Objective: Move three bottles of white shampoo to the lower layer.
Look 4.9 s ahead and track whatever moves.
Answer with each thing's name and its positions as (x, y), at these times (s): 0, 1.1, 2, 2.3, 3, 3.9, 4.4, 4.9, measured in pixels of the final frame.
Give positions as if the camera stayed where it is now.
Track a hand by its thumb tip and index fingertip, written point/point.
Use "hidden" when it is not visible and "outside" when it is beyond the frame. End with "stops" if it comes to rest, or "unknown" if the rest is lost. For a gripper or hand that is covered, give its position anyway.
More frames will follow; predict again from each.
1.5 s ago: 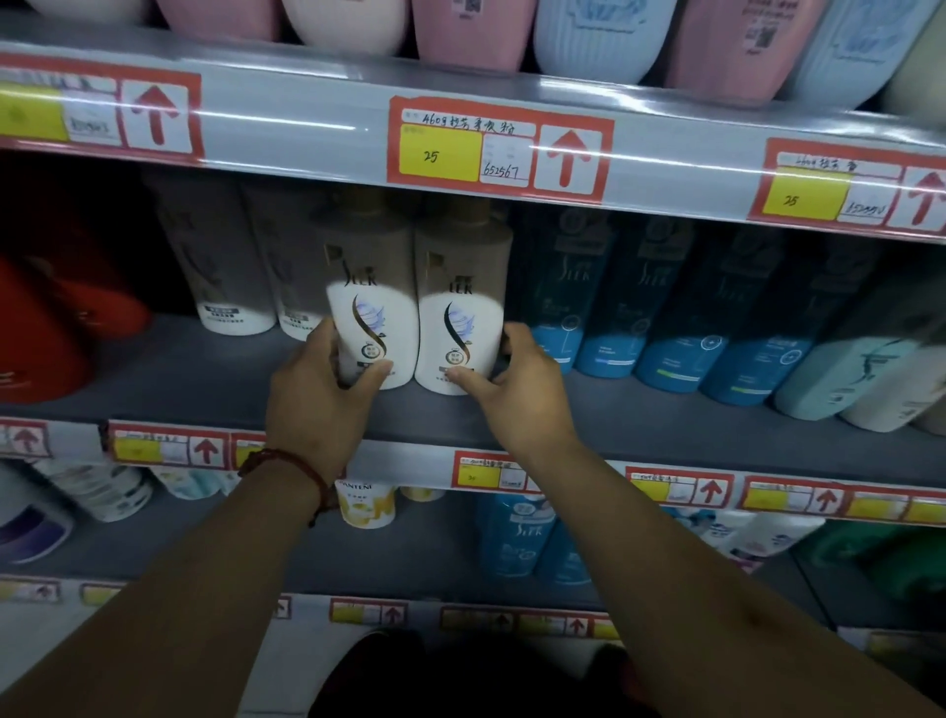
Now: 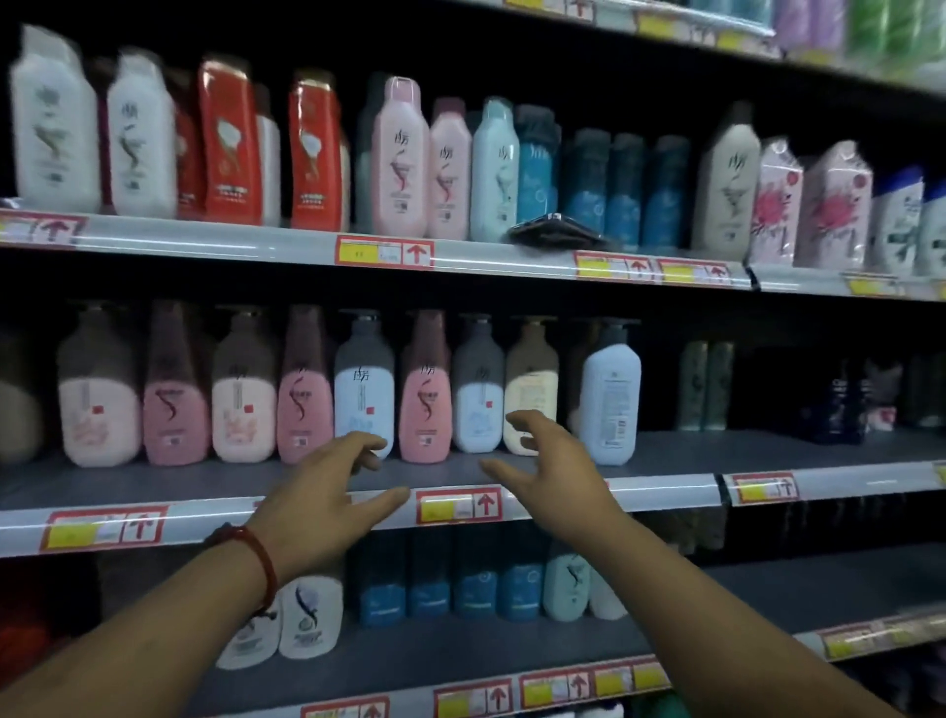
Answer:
light blue pump bottle: (610, 397) (610, 396) (594, 393) (604, 392) (591, 392) (574, 396) stops
left hand: (407, 490)/(390, 441) (585, 458)/(580, 428) (603, 455)/(577, 422) (591, 460)/(580, 441) (552, 438)/(559, 436) (483, 450)/(480, 427) (492, 432)/(470, 417) (494, 439)/(465, 413)
right hand: (483, 455)/(507, 409) (598, 425)/(620, 411) (580, 434)/(614, 400) (576, 425)/(618, 412) (563, 430)/(606, 418) (495, 435)/(497, 436) (502, 431)/(495, 444) (505, 449)/(496, 439)

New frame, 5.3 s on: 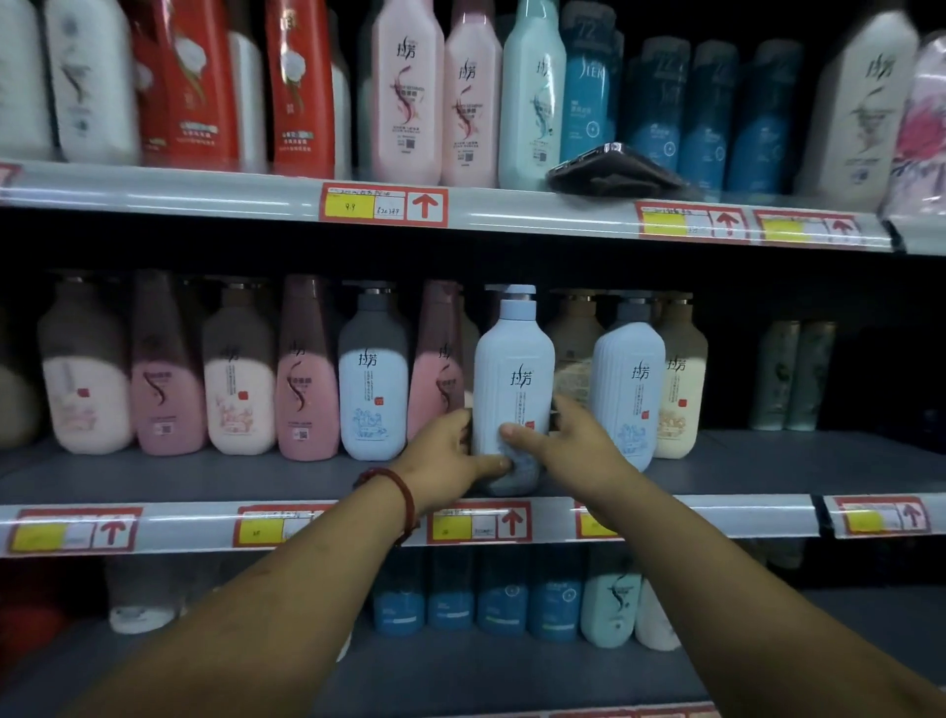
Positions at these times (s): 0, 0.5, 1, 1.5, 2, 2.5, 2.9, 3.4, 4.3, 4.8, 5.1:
light blue pump bottle: (628, 388) (628, 388) (628, 388) (628, 388) (628, 388) (628, 388) (628, 388) (628, 388) (619, 386) (532, 389) (529, 390)
light blue pump bottle: (513, 392) (516, 391) (518, 395) (518, 395) (518, 395) (515, 394) (511, 393) (450, 391) stops
light blue pump bottle: (372, 378) (372, 378) (372, 378) (373, 375) (380, 383) (431, 391) (430, 390) (370, 388) stops
left hand: (511, 467)/(501, 424) (476, 463)/(465, 428) (351, 458)/(350, 433) (368, 435)/(356, 421) (379, 422)/(362, 412) (422, 438)/(417, 416) (425, 454)/(423, 419) (364, 450)/(368, 418) (363, 462)/(365, 435) stops
right hand: (504, 426)/(520, 405) (531, 421)/(563, 394) (394, 435)/(402, 408) (399, 434)/(396, 419) (389, 420)/(401, 406) (499, 430)/(552, 405) (483, 442)/(529, 420) (420, 438)/(474, 420) (581, 438)/(634, 412) (488, 445)/(554, 415) (482, 447)/(550, 418)

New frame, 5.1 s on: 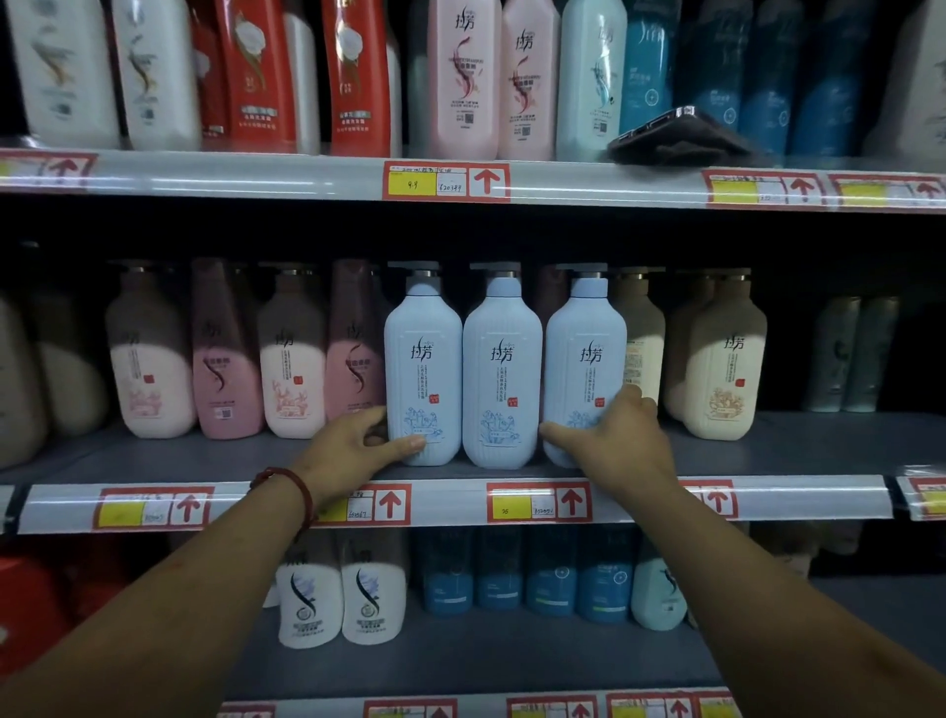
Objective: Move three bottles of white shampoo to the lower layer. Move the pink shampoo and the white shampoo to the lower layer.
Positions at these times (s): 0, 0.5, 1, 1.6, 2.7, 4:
pale pink pump bottle: (293, 355) (293, 355) (293, 355) (293, 355) (281, 357) (683, 345)
pink tapered shampoo bottle: (355, 351) (355, 351) (355, 351) (355, 351) (331, 352) (801, 354)
left hand: (421, 441)/(417, 414) (425, 446)/(418, 417) (322, 454)/(300, 401) (249, 410)/(231, 370) (299, 375)/(263, 358) (725, 373)/(676, 352)
right hand: (539, 427)/(605, 398) (536, 449)/(595, 417) (478, 433)/(508, 358) (284, 410)/(336, 353) (315, 385)/(349, 376) (769, 407)/(806, 395)

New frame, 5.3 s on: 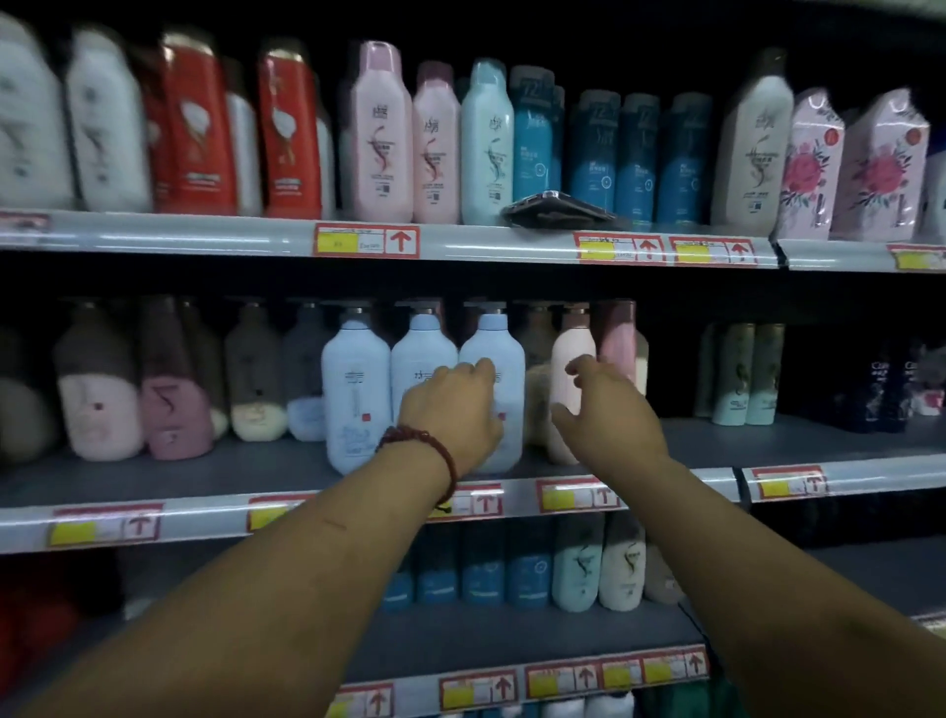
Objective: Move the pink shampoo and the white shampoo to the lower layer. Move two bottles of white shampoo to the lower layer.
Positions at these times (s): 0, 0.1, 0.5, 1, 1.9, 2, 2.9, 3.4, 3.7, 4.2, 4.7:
light blue pump bottle: (306, 373) (306, 373) (306, 373) (299, 370) (294, 367) (297, 367) (272, 388) (259, 389) (262, 394) (273, 396) (290, 389)
left hand: (499, 410)/(488, 372) (448, 419)/(430, 375) (248, 438)/(225, 408) (260, 434)/(269, 421) (267, 443)/(289, 419) (261, 444)/(284, 422) (256, 452)/(259, 416) (249, 445)/(245, 407) (259, 446)/(245, 415) (272, 450)/(266, 420) (245, 461)/(258, 431)
right hand: (554, 401)/(570, 365) (509, 406)/(524, 366) (260, 420)/(280, 379) (289, 429)/(312, 408) (278, 417)/(330, 403) (264, 411)/(316, 402) (267, 431)/(300, 421) (249, 431)/(287, 422) (263, 428)/(294, 429) (324, 409)/(326, 428) (244, 403)/(243, 397)

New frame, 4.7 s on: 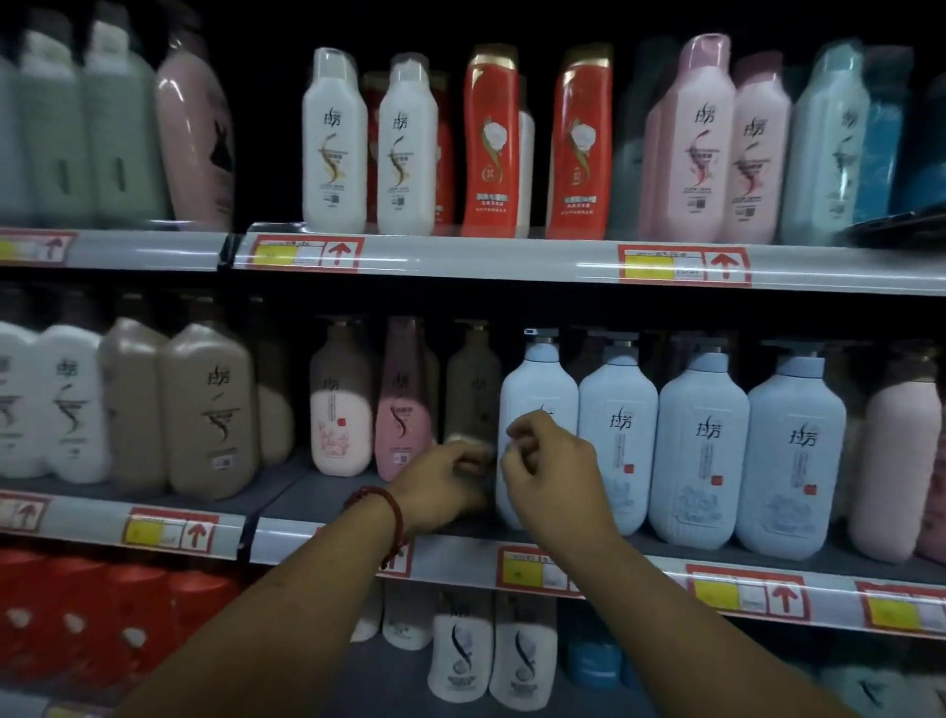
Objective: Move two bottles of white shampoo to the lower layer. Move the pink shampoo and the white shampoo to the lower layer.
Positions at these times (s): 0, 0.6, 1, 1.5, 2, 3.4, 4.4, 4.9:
pale pink pump bottle: (340, 400) (340, 397) (349, 400) (336, 407) (315, 398) (291, 396) (292, 384) (338, 409)
pink tapered shampoo bottle: (404, 400) (401, 398) (405, 400) (391, 412) (351, 410) (334, 406) (339, 397) (402, 426)
cream pump bottle: hidden hidden hidden hidden (402, 392) (402, 393) (417, 393) (486, 401)
left hand: (491, 502)/(498, 468) (356, 435)/(308, 423) (370, 440)/(337, 429) (357, 448)/(330, 422) (384, 465)/(320, 401) (371, 448)/(278, 401) (376, 443)/(289, 393) (461, 485)/(341, 423)
right hand: (512, 442)/(508, 435) (393, 450)/(421, 429) (385, 447)/(410, 436) (380, 470)/(399, 438) (342, 500)/(352, 443) (388, 449)/(424, 439) (411, 442)/(443, 434) (462, 464)/(512, 459)

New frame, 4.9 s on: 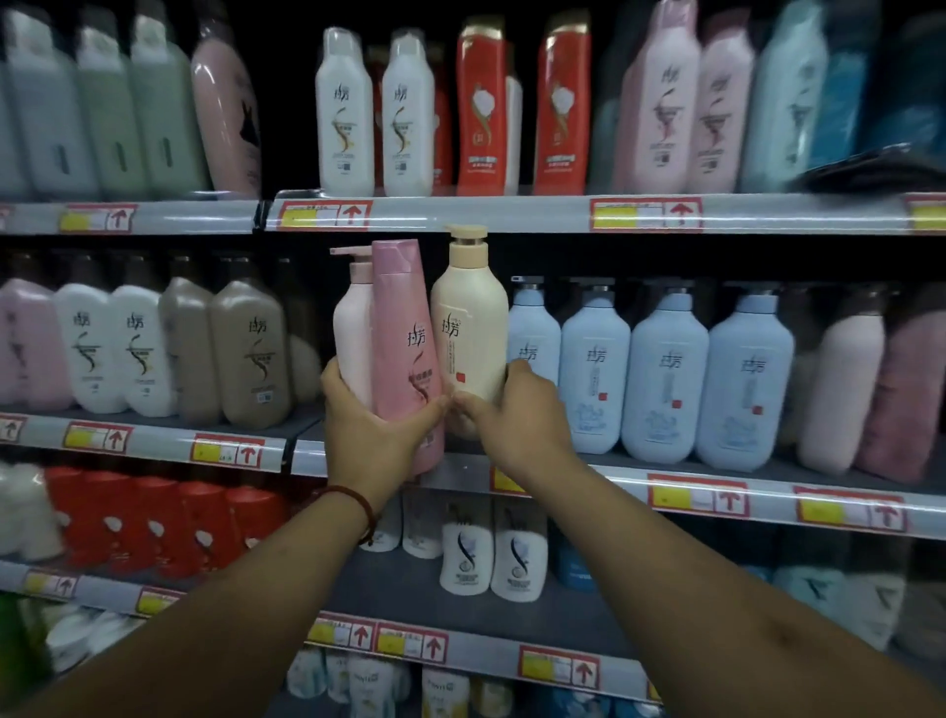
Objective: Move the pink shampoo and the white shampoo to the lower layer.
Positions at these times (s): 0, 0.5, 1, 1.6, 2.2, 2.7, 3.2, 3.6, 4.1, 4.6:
pale pink pump bottle: (355, 340) (648, 350) (851, 380) (809, 375) (837, 370) (830, 369) (876, 366) (839, 370) (895, 375) (883, 377)
pink tapered shampoo bottle: (406, 355) (712, 370) (925, 411) (872, 403) (900, 396) (896, 388) outside outside outside outside
cream pump bottle: (469, 329) (823, 344) outside outside outside outside stops
left hand: (454, 400)/(358, 355) (779, 434)/(645, 362) outside/(836, 387) outside/(792, 378) outside/(820, 373) outside/(809, 371) (941, 423)/(839, 359) (881, 404)/(806, 373) (926, 419)/(853, 372) (910, 424)/(839, 376)
right hand: (455, 385)/(498, 384) (775, 417)/(829, 418) outside outside outside outside/(940, 395) (903, 400)/(922, 381) (937, 395)/outside (933, 407)/outside (925, 412)/outside

